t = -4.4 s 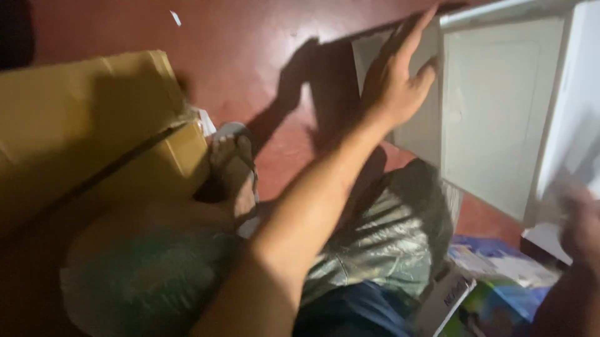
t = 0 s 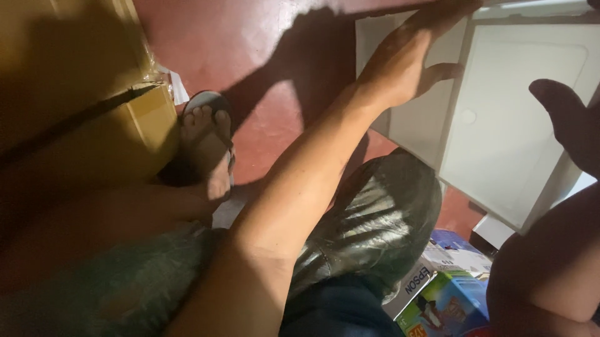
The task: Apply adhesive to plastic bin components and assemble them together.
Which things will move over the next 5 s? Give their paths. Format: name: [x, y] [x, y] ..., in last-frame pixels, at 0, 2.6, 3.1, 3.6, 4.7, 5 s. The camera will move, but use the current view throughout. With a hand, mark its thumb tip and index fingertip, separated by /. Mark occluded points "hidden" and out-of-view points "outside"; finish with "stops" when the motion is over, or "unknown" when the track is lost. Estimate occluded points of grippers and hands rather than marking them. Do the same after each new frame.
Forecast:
stack of three translucent white plastic bins: [492, 112] [474, 154] [480, 157] [469, 158] stops
left hand: [462, 68]/outside [441, 120]/[431, 58] [427, 95]/[447, 63] [423, 99]/[438, 70] [422, 105]/[431, 76] [429, 113]/[438, 69]

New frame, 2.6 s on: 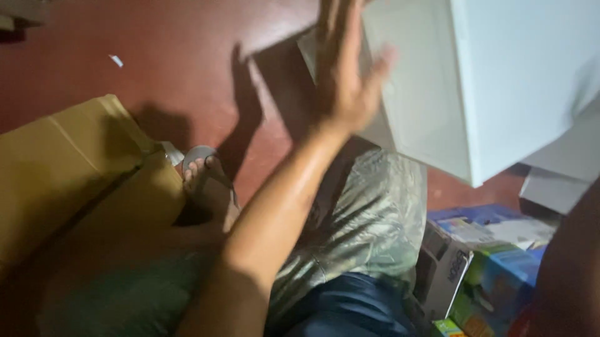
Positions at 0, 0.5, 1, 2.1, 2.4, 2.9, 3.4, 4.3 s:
stack of three translucent white plastic bins: [441, 84] [455, 86] [445, 92] [441, 97] [443, 96] [445, 96] [448, 98] [439, 95]
left hand: [398, 59]/outside [392, 40]/outside [388, 45]/[392, 10] [388, 51]/[388, 17] [397, 58]/[391, 8] [401, 57]/[398, 12] [397, 59]/[400, 14] [391, 45]/[398, 20]

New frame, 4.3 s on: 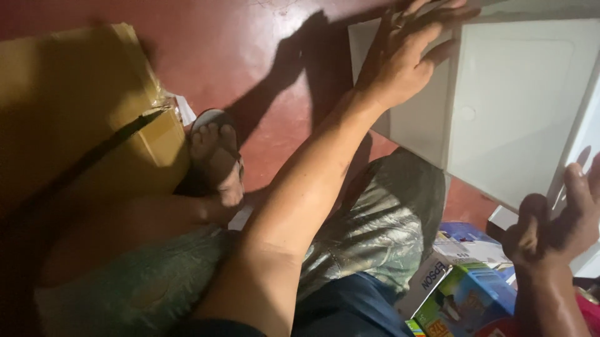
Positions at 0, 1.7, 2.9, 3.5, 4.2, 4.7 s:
stack of three translucent white plastic bins: [497, 108] [507, 104] [513, 98] [519, 105] [516, 107] [513, 105]
left hand: [449, 43]/[466, 16] [471, 34]/outside [475, 26]/outside [478, 32]/outside [487, 37]/outside [485, 34]/outside
right hand: [549, 198]/[574, 170] [544, 138]/outside [559, 136]/outside [558, 155]/outside [576, 103]/outside [581, 98]/[595, 88]

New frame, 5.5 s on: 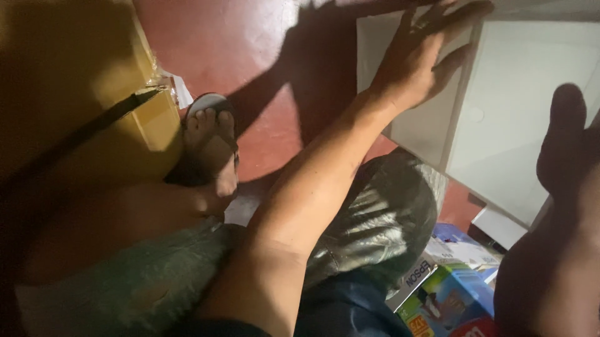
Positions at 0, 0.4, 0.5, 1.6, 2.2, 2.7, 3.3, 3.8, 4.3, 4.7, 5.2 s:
stack of three translucent white plastic bins: [502, 108] [494, 108] [495, 107] [504, 105] [451, 59] [471, 44] [392, 20] [383, 2] [374, 7] [379, 10] [403, 17]
left hand: [470, 47]/[486, 5] [459, 52]/[474, 8] [459, 51]/[474, 6] [360, 26]/[364, 9] [268, 26]/[265, 27] outside outside outside outside outside outside

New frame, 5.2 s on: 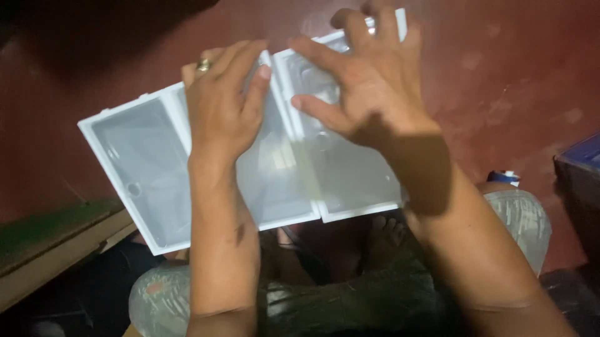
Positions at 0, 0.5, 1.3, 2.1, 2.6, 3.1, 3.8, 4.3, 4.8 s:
stack of three translucent white plastic bins: [264, 145] [269, 136] [274, 137] [276, 135] [269, 146] [264, 148] [262, 151] [259, 152] [256, 151]
left hand: [268, 68]/[264, 42] [280, 54]/[274, 35] [292, 58]/[279, 30] [290, 58]/[279, 32] [274, 57]/[273, 30] [267, 62]/[268, 37] [276, 65]/[267, 40] [265, 61]/[264, 41] [271, 62]/[266, 42]
right hand: [299, 102]/[301, 41] [302, 101]/[302, 38] [314, 98]/[318, 43] [306, 95]/[312, 34] [306, 98]/[305, 39] [301, 104]/[294, 43] [291, 97]/[290, 43] [288, 102]/[277, 46] [289, 102]/[290, 25]

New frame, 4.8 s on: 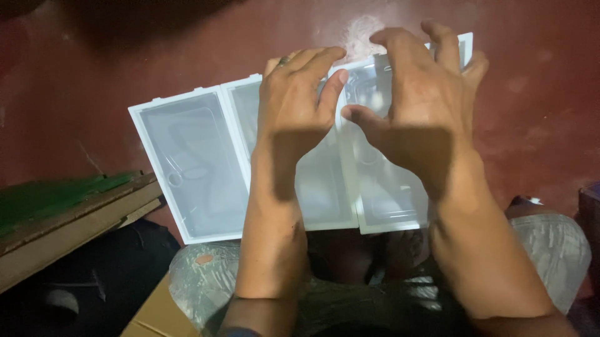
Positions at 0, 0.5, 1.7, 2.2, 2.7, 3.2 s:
stack of three translucent white plastic bins: [302, 157] [308, 155] [309, 158] [287, 186] [276, 220] [247, 207]
left hand: [342, 75]/[340, 55] [344, 72]/[341, 51] [345, 78]/[343, 61] [299, 99]/[292, 66] [157, 184]/[117, 168] [128, 177]/[91, 167]
right hand: [348, 115]/[370, 43] [400, 244]/[398, 155] [388, 227]/[400, 149] [403, 239]/[434, 154] [389, 224]/[445, 148] [350, 200]/[389, 122]

